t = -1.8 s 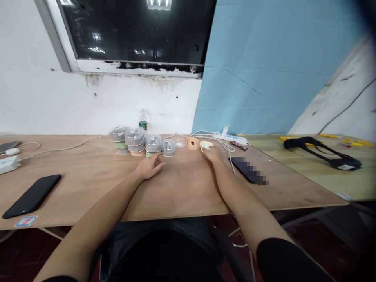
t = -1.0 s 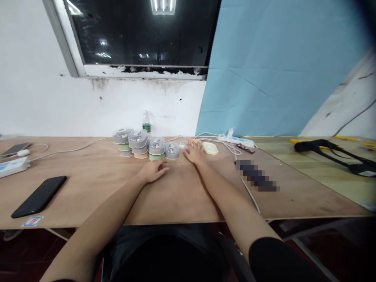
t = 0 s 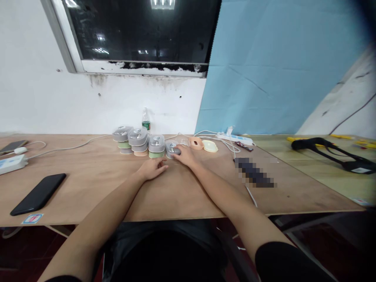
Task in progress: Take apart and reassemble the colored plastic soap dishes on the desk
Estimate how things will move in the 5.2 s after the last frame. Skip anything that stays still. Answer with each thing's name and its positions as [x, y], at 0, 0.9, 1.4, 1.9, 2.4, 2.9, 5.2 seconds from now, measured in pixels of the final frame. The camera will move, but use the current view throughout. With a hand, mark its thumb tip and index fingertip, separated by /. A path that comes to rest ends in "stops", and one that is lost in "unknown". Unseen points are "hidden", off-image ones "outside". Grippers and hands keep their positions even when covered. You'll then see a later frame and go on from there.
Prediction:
clear soap dish lid: [172, 146] [186, 145] [182, 141] stops
gray soap dish body: [170, 154] [170, 154] [170, 154] [170, 154] [170, 154] [170, 154] [201, 140]
right hand: [172, 155]/[173, 148] [194, 141]/[193, 142] [186, 144]/[190, 140] [183, 147]/[184, 140] [180, 147]/[179, 140] [182, 146]/[181, 143] [209, 143]/[209, 142]

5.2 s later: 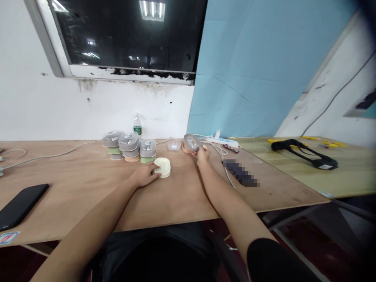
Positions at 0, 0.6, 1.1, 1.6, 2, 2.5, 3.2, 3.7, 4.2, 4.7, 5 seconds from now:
cream soap dish base: [163, 167] [163, 167] [163, 166] [163, 166] [163, 167] [163, 167] [163, 166] [162, 161] [160, 149] [203, 133] [209, 142]
left hand: [160, 174]/[160, 168] [160, 174]/[160, 168] [160, 174]/[161, 169] [160, 174]/[160, 169] [160, 174]/[160, 168] [160, 174]/[160, 169] [160, 175]/[160, 171] [158, 169]/[158, 169] [157, 165]/[161, 160] [154, 163]/[154, 153] [148, 158]/[146, 146]
right hand: [199, 146]/[199, 146] [188, 151]/[190, 146] [191, 148]/[190, 145] [191, 148]/[188, 146] [191, 147]/[189, 146] [191, 148]/[189, 146] [190, 148]/[187, 145] [175, 151]/[173, 148] [160, 164]/[160, 152] [197, 144]/[200, 135] [207, 149]/[206, 141]

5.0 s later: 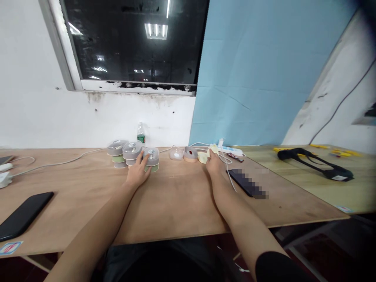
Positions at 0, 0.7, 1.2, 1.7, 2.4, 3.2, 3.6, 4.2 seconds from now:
cream soap dish base: [212, 150] [204, 154] [202, 154] [205, 157] stops
clear soap dish lid: [152, 154] [152, 154] [154, 158] [165, 171] [163, 169] [157, 162] [157, 162] [176, 153]
gray soap dish body: [153, 161] [152, 161] [155, 163] [165, 176] [164, 176] stops
left hand: [151, 167]/[149, 154] [153, 169]/[150, 157] [154, 170]/[147, 157] [161, 184]/[160, 167] [159, 177]/[158, 163] [149, 162]/[148, 161] [147, 161]/[148, 161] [159, 173]/[158, 171]
right hand: [210, 158]/[209, 150] [206, 161]/[202, 156] [205, 156]/[203, 154] [181, 159]/[178, 157] [176, 163]/[172, 159] [170, 167]/[166, 162] [171, 166]/[167, 165] [176, 157]/[175, 152]

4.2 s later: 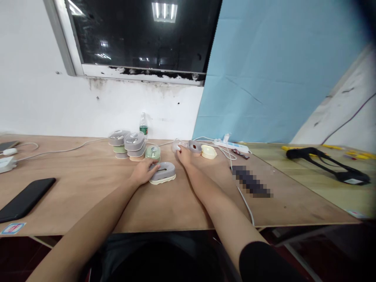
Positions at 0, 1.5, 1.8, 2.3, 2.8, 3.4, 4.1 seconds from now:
gray soap dish body: [163, 171] [184, 133] [199, 140] [194, 145] stops
left hand: [160, 165]/[159, 163] [165, 173]/[164, 163] [164, 174]/[164, 167] stops
right hand: [178, 150]/[178, 145] [185, 147]/[184, 143] [200, 148]/[198, 144] [194, 150]/[193, 145] [195, 150]/[194, 144] [190, 150]/[197, 146] [189, 149]/[199, 144]

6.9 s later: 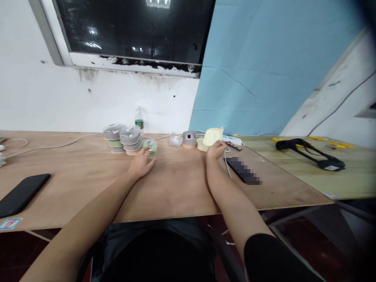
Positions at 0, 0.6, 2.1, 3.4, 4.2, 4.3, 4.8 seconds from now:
cream soap dish base: [213, 136] [204, 142] stops
clear soap dish lid: [150, 144] [150, 144] [155, 151] [174, 138] stops
green soap dish body: [150, 150] [150, 150] [155, 156] [155, 158] [155, 157] [154, 156] [155, 152]
cream soap dish base: hidden hidden hidden [160, 166] [160, 165] [159, 163] [158, 156]
left hand: [156, 159]/[155, 153] [155, 163]/[153, 156] [153, 160]/[150, 151] [155, 161]/[152, 154] [156, 165]/[157, 160] [156, 162]/[156, 159] [152, 154]/[152, 152]
right hand: [220, 142]/[219, 142] [215, 143]/[214, 145] [158, 159]/[159, 148] [181, 142]/[177, 145] [170, 148]/[169, 147] [165, 152]/[164, 148] [161, 157]/[162, 150]

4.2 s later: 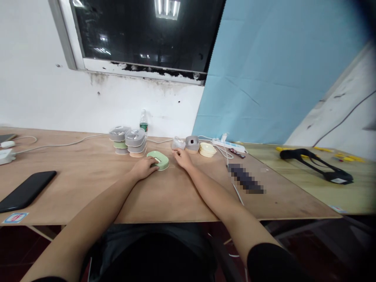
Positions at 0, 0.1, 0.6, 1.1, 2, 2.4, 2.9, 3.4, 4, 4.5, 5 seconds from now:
green soap dish body: [159, 160] [158, 159] [160, 154] stops
cream soap dish base: [163, 168] [162, 166] [162, 159] [160, 158] [214, 141] [209, 147] stops
left hand: [159, 167]/[160, 163] [159, 165]/[159, 162] [155, 156]/[155, 155] [153, 154]/[153, 153] [150, 152]/[151, 150] [152, 153]/[152, 151] stops
right hand: [173, 152]/[172, 150] [168, 155]/[168, 151] [164, 160]/[166, 153] [168, 159]/[168, 160] [218, 151]/[224, 149] [217, 150]/[223, 151] [212, 149]/[220, 149] [213, 151]/[220, 149] [212, 150]/[220, 149] [210, 150]/[217, 148] [211, 149]/[217, 146]

